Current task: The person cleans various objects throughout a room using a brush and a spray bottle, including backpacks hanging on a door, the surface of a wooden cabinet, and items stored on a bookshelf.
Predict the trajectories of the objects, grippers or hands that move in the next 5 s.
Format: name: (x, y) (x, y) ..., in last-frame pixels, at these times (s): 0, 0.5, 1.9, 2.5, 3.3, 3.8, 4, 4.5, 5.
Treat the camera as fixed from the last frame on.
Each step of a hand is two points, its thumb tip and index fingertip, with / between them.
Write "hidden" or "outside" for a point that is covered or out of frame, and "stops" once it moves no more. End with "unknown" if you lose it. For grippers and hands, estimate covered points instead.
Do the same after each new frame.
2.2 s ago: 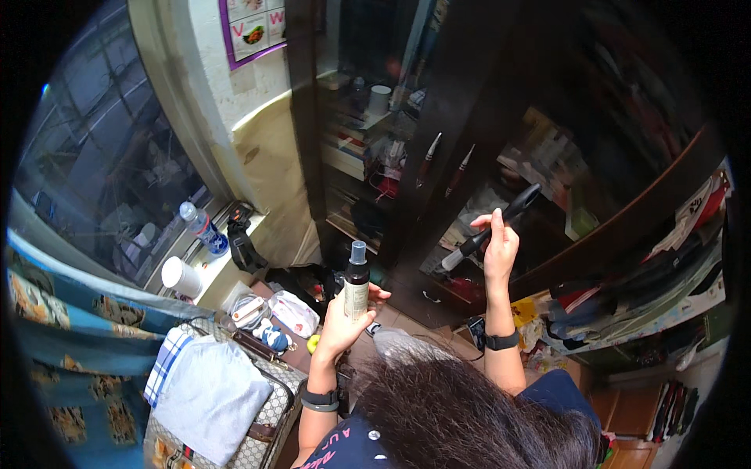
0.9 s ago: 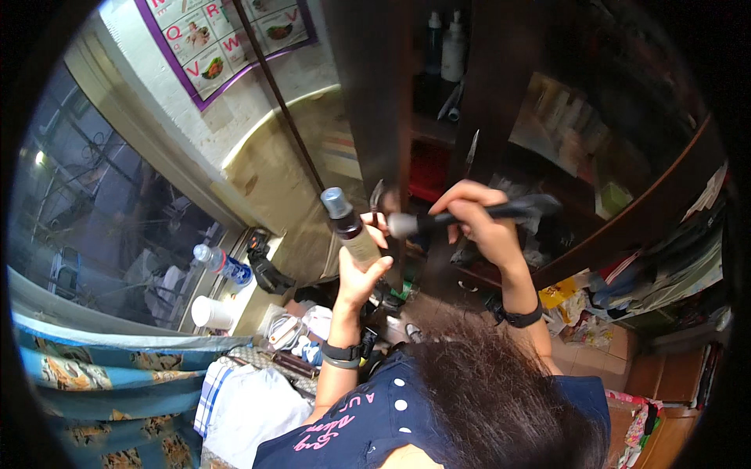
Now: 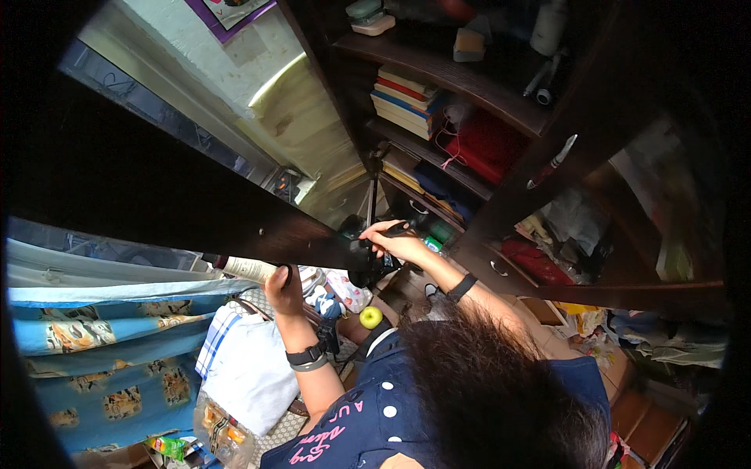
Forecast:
dark spray bottle with cream label: (244, 267) (264, 302) hidden (275, 280) (262, 246) (260, 252) (269, 254) (273, 253) (282, 251)
black-handled cleaning brush: (385, 232) (391, 139) (390, 119) (384, 13) (359, 47) (563, 219) (565, 202) (529, 403) outside
dark wood-framed glass cabinet door: (252, 164) (231, 173) (213, 156) (209, 134) (234, 137) (243, 185) (256, 188) (246, 197) (329, 217)
dark wood-framed glass cabinet door: (616, 211) (616, 211) (616, 211) (616, 211) (616, 211) (616, 211) (630, 221) (640, 358) (635, 396)
left hand: (277, 276)/(267, 243) (286, 294)/(274, 268) (299, 293)/(288, 268) (305, 277)/(292, 257) (308, 258)/(288, 242) (311, 262)/(293, 239) (320, 261)/(303, 241) (328, 259)/(313, 241) (325, 245)/(313, 234)
right hand: (368, 229)/(360, 236) (383, 125)/(377, 124) (371, 108)/(359, 112) (362, 10)/(346, 22) (348, 49)/(342, 69) (570, 192)/(567, 160) (556, 174)/(559, 145) (524, 388)/(525, 372) outside

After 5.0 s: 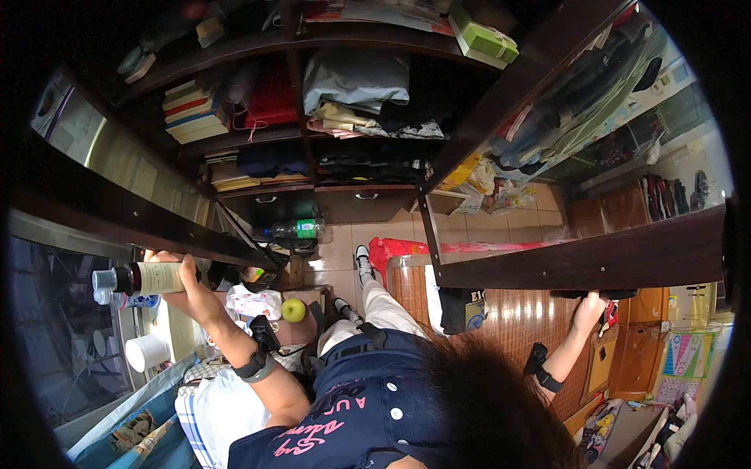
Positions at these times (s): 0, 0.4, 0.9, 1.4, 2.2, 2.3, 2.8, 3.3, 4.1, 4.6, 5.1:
dark spray bottle with cream label: (147, 279) (206, 260) outside outside outside outside outside stops
black-handled cleaning brush: (593, 294) hidden hidden hidden hidden hidden (618, 381) (391, 38) (367, 13) (363, 137) (345, 125)
dark wood-framed glass cabinet door: (141, 193) (92, 89) stops
dark wood-framed glass cabinet door: (569, 176) (580, 171) (589, 166) (595, 171) (613, 172) (609, 172) (506, 194) stops
left hand: (183, 255)/(169, 254) (253, 220)/(239, 224) outside outside (430, 5)/(420, 1) (430, 12)/(420, 7) (361, 4)/outside (282, 163)/(288, 159) (284, 176)/(291, 174) (267, 193)/(273, 189) (273, 206)/(281, 202)
right hand: (590, 277)/(589, 269) (581, 277)/(585, 271) (577, 278)/(579, 274) (576, 277)/(575, 274) (586, 293)/(582, 290) (595, 298)/(590, 294) (620, 423)/(630, 394) (347, 28)/(353, 24) (335, 11)/(331, 25) (338, 137)/(340, 144) (325, 123)/(324, 134)

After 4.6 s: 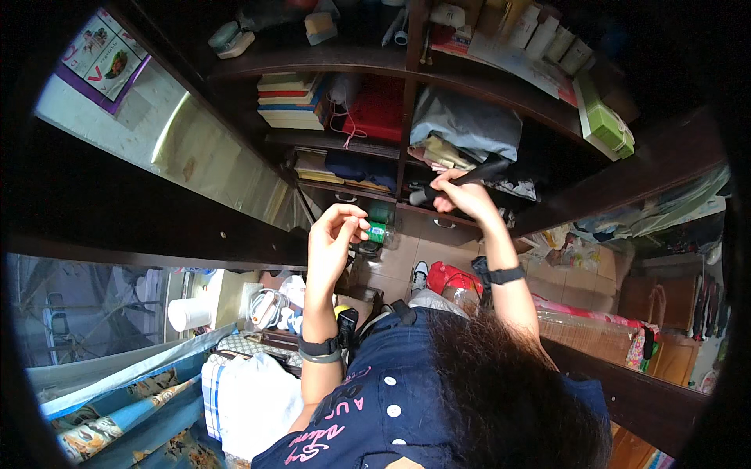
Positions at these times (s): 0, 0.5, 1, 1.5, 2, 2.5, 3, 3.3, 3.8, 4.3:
black-handled cleaning brush: (460, 181) (444, 157) (436, 239) (414, 215) (420, 214) (422, 220) (418, 257) (454, 304) hidden hidden
dark wood-framed glass cabinet door: (164, 176) (164, 176) (164, 176) (164, 176) (164, 176) (164, 176) (164, 176) (289, 170) (299, 109) (289, 84)
left hand: (356, 216)/(362, 214) (359, 231)/(366, 228) (357, 250)/(364, 250) (352, 290)/(358, 291) (350, 301)/(355, 299) (348, 301)/(353, 300) (348, 286)/(302, 274) (393, 256)/(338, 236) (444, 171)/(389, 149) (405, 210)/(400, 198)
right hand: (436, 174)/(436, 180) (424, 150)/(421, 160) (420, 233)/(418, 233) (418, 206)/(405, 210) (418, 202)/(407, 209) (413, 211)/(408, 203) (413, 248)/(410, 250) (434, 304)/(435, 304) (483, 335)/(481, 332) (471, 327)/(466, 321)

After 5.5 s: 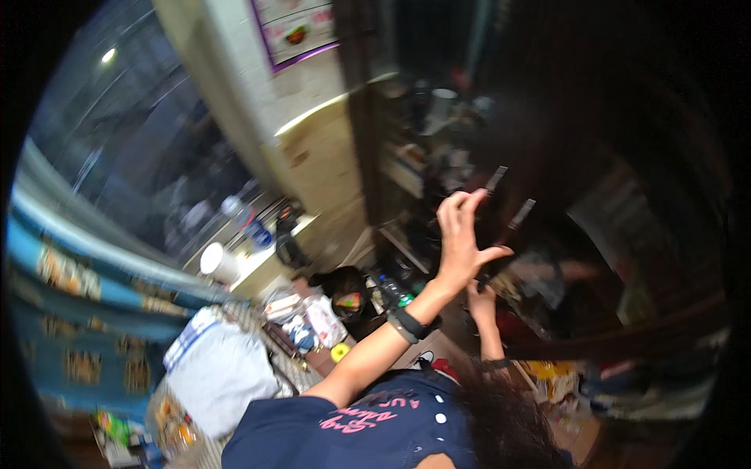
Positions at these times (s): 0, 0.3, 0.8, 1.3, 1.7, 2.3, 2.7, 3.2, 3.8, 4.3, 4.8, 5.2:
black-handled cleaning brush: (482, 281) (495, 298) (501, 289) (519, 276) (529, 256) (524, 291) (515, 352) (473, 379) (448, 386) (460, 379) (462, 373) (439, 349)
dark wood-framed glass cabinet door: (425, 129) (440, 140) (438, 145) (427, 158) (429, 152) (423, 196) stops
dark wood-framed glass cabinet door: (593, 252) (593, 273) (597, 281) (587, 277) (595, 247) (540, 297) stops
green apple: (340, 353) (340, 353) (340, 353) (340, 353) (340, 353) (340, 353) (340, 353) (343, 347) (325, 354) stops
blue and white plush toy: (300, 334) (300, 334) (300, 334) (300, 334) (300, 334) (300, 334) (300, 334) (300, 334) (300, 334) (300, 326) (315, 328) (343, 310)
left hand: (510, 246)/(482, 190) (516, 258)/(492, 215) (502, 247)/(473, 229) (502, 239)/(475, 231) (517, 220)/(495, 213) (495, 218)/(481, 196) (428, 322)/(428, 321) (362, 355)/(366, 346) (345, 358)/(344, 351) (329, 333)/(309, 325) (311, 331)/(300, 309) (338, 318)/(332, 297)
right hand: (474, 281)/(470, 281) (480, 293)/(472, 280) (494, 273)/(494, 264) (508, 256)/(502, 268) (519, 235)/(511, 243) (516, 266)/(513, 250) (525, 335)/(504, 344) (465, 370)/(456, 368) (438, 378)/(433, 377) (450, 373)/(445, 371) (450, 363)/(443, 363) (413, 349)/(417, 328)

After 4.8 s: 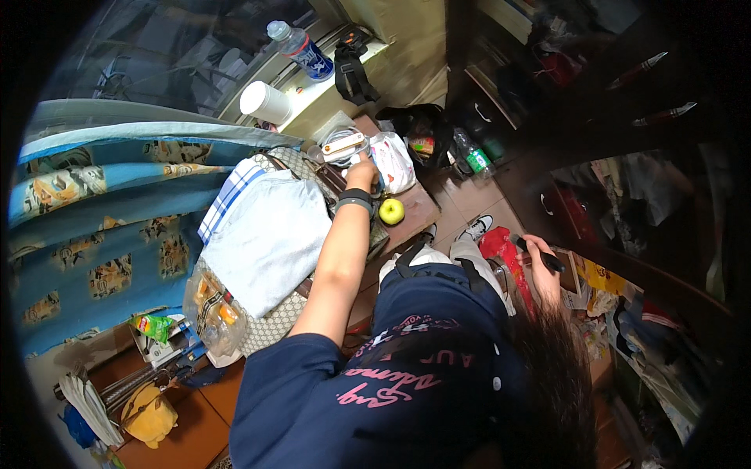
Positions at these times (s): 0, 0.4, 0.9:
black-handled cleaning brush: (537, 252) (530, 220) (600, 266)
blue and white plush toy: (370, 176) (432, 154) (618, 233)
left hand: (365, 179)/(352, 156) (417, 162)/(407, 135) (601, 126)/(588, 120)
right hand: (528, 237)/(518, 235) (501, 213)/(507, 188) (587, 231)/(605, 210)

